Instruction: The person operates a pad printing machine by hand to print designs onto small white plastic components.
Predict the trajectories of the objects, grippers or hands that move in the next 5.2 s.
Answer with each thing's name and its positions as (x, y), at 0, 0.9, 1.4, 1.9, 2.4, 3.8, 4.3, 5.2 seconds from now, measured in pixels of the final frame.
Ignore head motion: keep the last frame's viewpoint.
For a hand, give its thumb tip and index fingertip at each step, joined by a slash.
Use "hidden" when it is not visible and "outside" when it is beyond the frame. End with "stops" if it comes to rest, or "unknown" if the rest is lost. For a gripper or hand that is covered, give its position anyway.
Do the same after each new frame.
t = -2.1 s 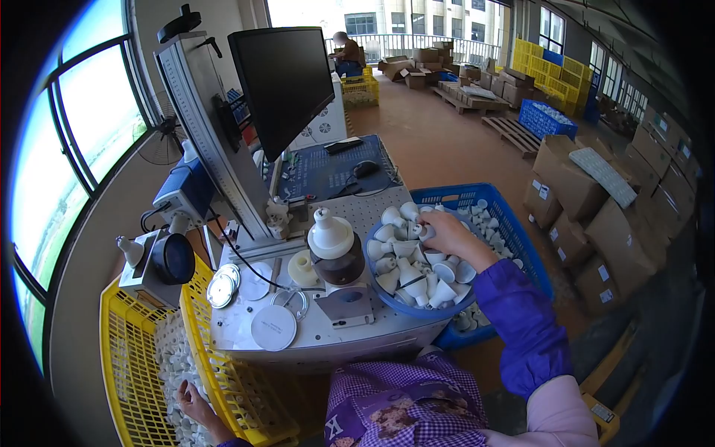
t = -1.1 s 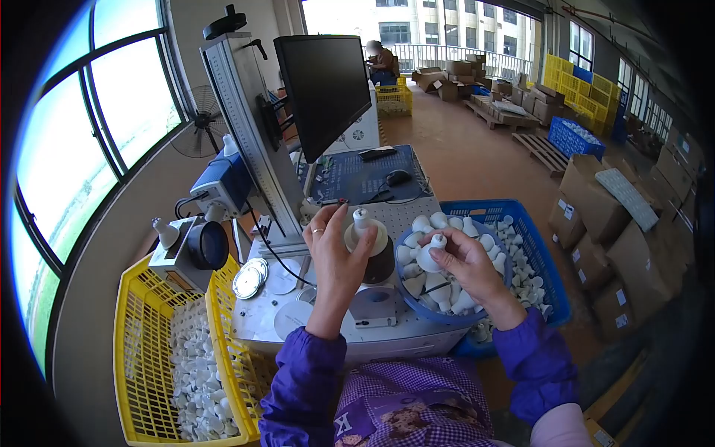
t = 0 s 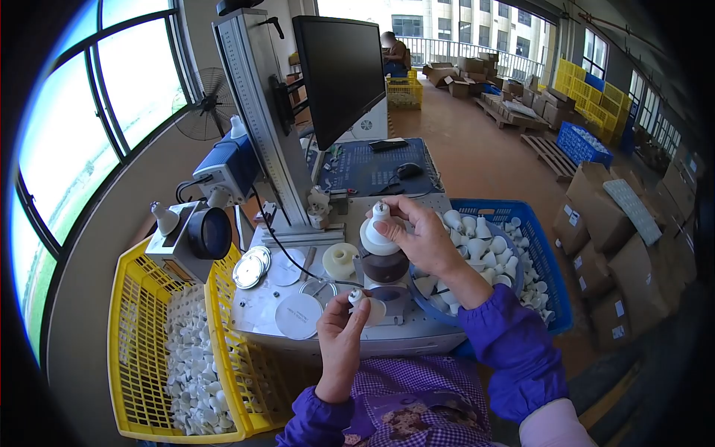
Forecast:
white plastic lamp cup: (366, 306) (393, 352) (408, 358) (405, 364) (364, 247) (372, 360) (402, 378) (408, 377)
white plastic lamp cup: (381, 227) (384, 224) (384, 224) (384, 224) (384, 224) (391, 349) (412, 375) (415, 376)
white plastic lamp cup: hidden hidden hidden (456, 244) (442, 237) (385, 224) stops
left hand: (365, 302)/(363, 293) (390, 347)/(391, 342) (401, 356)/(402, 350) (402, 360)/(400, 354) (375, 237)/(354, 214) (388, 348)/(382, 344) (409, 371)/(403, 368) (409, 375)/(403, 371)
right hand: (374, 224)/(377, 207) (453, 264)/(434, 258) (448, 259)/(434, 256) (450, 255)/(448, 235) (436, 240)/(438, 227) (389, 219)/(401, 207) (441, 271)/(456, 268) (455, 267)/(452, 270)

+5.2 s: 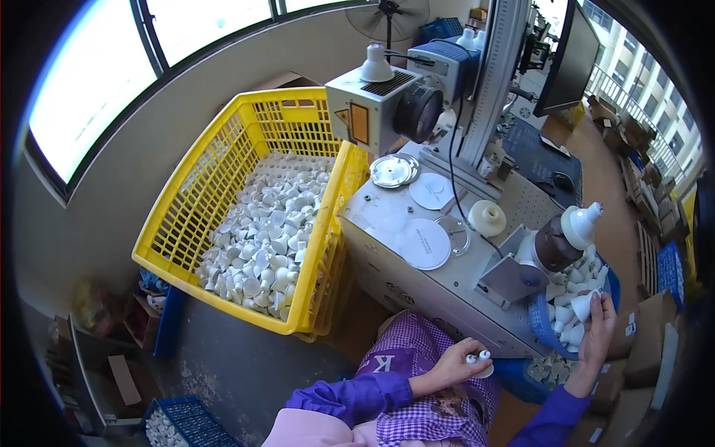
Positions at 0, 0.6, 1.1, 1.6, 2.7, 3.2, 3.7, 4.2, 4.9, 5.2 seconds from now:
white plastic lamp cup: (473, 361) (515, 325) (577, 217) (492, 279) (460, 322) (460, 334) (451, 338) (450, 340) (413, 317) (301, 267)
white plastic lamp cup: (484, 364) (526, 323) (583, 223) (503, 264) (470, 312) (468, 323) (460, 325) (461, 326) (423, 294) (307, 240)
white plastic lamp cup: (581, 222) (581, 222) (588, 212) (509, 251) hidden hidden hidden hidden hidden hidden
white plastic lamp cup: (587, 305) (580, 314) (613, 255) (583, 222) stops
left hand: (488, 361)/(483, 354) (541, 326)/(540, 313) (610, 228)/(599, 218) (520, 262)/(520, 255) (484, 309)/(484, 303) (483, 320)/(483, 310) (473, 325)/(474, 316) (472, 324)/(473, 318) (430, 295)/(430, 287) (306, 241)/(304, 238)
right hand: (597, 295)/(589, 295) (594, 306)/(589, 302) (628, 251)/(625, 245) (589, 213)/(597, 211) (612, 277)/(613, 276) (576, 346)/(578, 333) (579, 337)/(589, 325) (574, 333)/(581, 322) stops

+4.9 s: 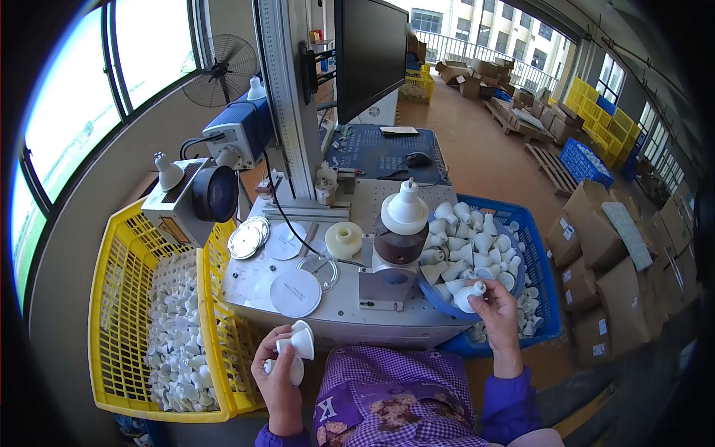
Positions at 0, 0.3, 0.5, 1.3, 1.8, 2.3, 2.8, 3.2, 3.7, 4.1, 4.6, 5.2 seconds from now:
white plastic lamp cup: (286, 369) (198, 363) hidden hidden hidden hidden hidden hidden hidden hidden hidden hidden
white plastic lamp cup: (297, 342) (195, 338) hidden hidden hidden hidden hidden hidden hidden hidden hidden hidden
white plastic lamp cup: (406, 203) (406, 203) (406, 203) (406, 203) (394, 195) (362, 277) (379, 309) (390, 333) (403, 360) (405, 362) (384, 337) (356, 222)
white plastic lamp cup: (469, 296) (467, 299) (464, 299) (469, 294) (449, 223) (402, 207) (401, 204) (401, 204) (401, 204) (401, 204) (401, 204) (378, 205)
white plastic lamp cup: hidden hidden hidden hidden hidden hidden hidden hidden (451, 278) (468, 272) (475, 270) (429, 205)
left hand: (289, 345)/(288, 338) (190, 341)/(189, 338) (183, 349)/(181, 350) (389, 318)/(389, 311) (405, 186)/(400, 180) (358, 269)/(362, 261) (385, 304)/(385, 295) unknown
right hand: (470, 297)/(473, 283) (470, 299)/(472, 285) (468, 298)/(470, 286) (477, 293)/(475, 276) (456, 221)/(456, 206) (399, 198)/(406, 191) (423, 195)/(427, 185) (480, 259)/(477, 254) (461, 297)/(449, 293) (468, 279)/(468, 261) (477, 272)/(475, 257) (433, 203)/(434, 188)

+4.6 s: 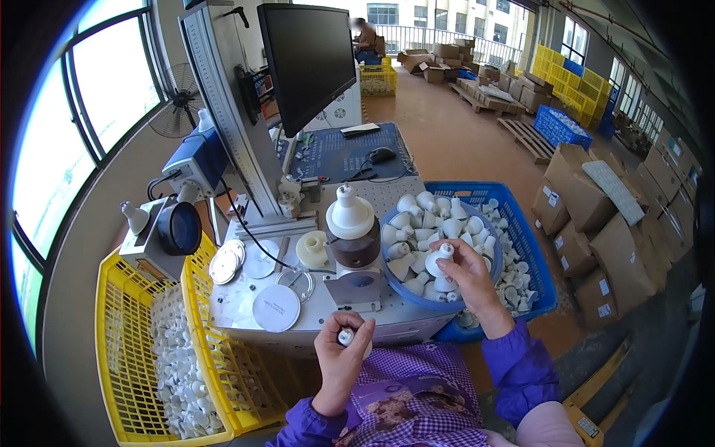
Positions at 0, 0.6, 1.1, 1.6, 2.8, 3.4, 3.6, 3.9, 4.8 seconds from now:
white plastic lamp cup: (353, 341) (294, 237) (304, 311) (331, 325) (357, 367) (364, 367) (350, 340) (343, 239) (276, 329)
white plastic lamp cup: (349, 208) (319, 215) (323, 286) (352, 305) (376, 352) (385, 352) (375, 320) (371, 220) (297, 302)
white plastic lamp cup: (440, 260) (372, 205) (349, 212) (348, 211) (347, 209) (347, 209) (347, 209) (346, 204) (296, 283)
white plastic lamp cup: hidden hidden hidden hidden (461, 264) (444, 258) (443, 257) (450, 247) (346, 210)
left hand: (371, 323)/(362, 326) (318, 210)/(302, 198) (318, 285)/(310, 274) (348, 301)/(345, 296) (377, 349)/(372, 344) (384, 347)/(382, 342) (378, 321)/(370, 309) (372, 215)/(358, 209) (289, 302)/(288, 293)
right hand: (439, 263)/(435, 247) (369, 204)/(370, 188) (340, 205)/(341, 193) (338, 211)/(346, 193) (472, 271)/(469, 257) (444, 262)/(448, 248) (445, 262)/(448, 245) (453, 246)/(450, 235) (341, 206)/(344, 191)

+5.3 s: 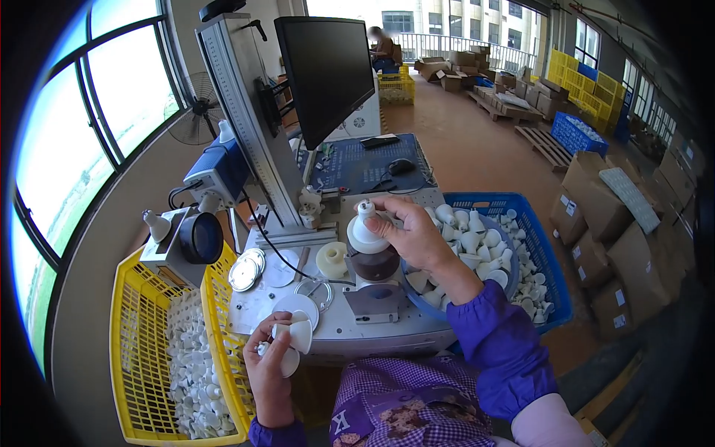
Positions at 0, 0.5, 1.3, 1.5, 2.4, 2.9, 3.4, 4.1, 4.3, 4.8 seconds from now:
white plastic lamp cup: (279, 356) (243, 371) (229, 379) (212, 378) hidden hidden hidden hidden hidden hidden
white plastic lamp cup: (294, 334) (248, 347) (232, 355) (213, 354) hidden hidden hidden hidden hidden hidden
white plastic lamp cup: (366, 226) (368, 223) (368, 223) (368, 223) (368, 223) (368, 223) (368, 223) (323, 287) (341, 301) (366, 319)
white plastic lamp cup: hidden hidden hidden hidden (474, 262) (462, 273) (458, 276) (367, 223) stops
left hand: (289, 337)/(289, 329) (238, 347)/(238, 339) (219, 356)/(222, 350) (207, 362)/(204, 355) (195, 366)/(190, 364) (289, 353)/(287, 347) (353, 286)/(341, 266) (318, 283)/(321, 272) (339, 297)/(337, 285) (367, 315)/(367, 305)
right hand: (365, 223)/(364, 205) (396, 225)/(404, 203) (383, 222)/(383, 196) (444, 203)/(440, 193) (472, 271)/(470, 252) (461, 275)/(458, 259) (457, 275)/(453, 263) (357, 219)/(361, 204) (361, 218)/(364, 204) (382, 219)/(387, 193)

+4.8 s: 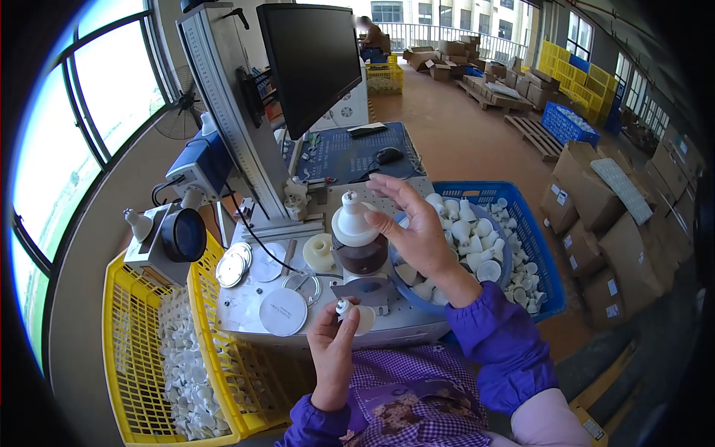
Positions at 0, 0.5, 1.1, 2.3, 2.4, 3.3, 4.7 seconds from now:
white plastic lamp cup: (354, 315) (373, 336) (385, 348) (327, 224) (302, 242) (342, 331) (380, 363)
white plastic lamp cup: (354, 216) (354, 216) (354, 216) (350, 214) (330, 227) (362, 316) (400, 353)
white plastic lamp cup: hidden (452, 285) (457, 283) (408, 219) (375, 209) (354, 216) (351, 214)
left hand: (355, 311)/(355, 301) (370, 331)/(373, 324) (387, 343)/(388, 334) (356, 210)/(334, 198) (336, 224)/(315, 212) (362, 314)/(356, 305) (403, 351)/(397, 343)
right hand: (368, 211)/(373, 183) (450, 278)/(464, 272) (460, 280)/(462, 274) (415, 215)/(411, 199) (381, 205)/(380, 186) (353, 211)/(341, 205) (451, 266)/(454, 253)

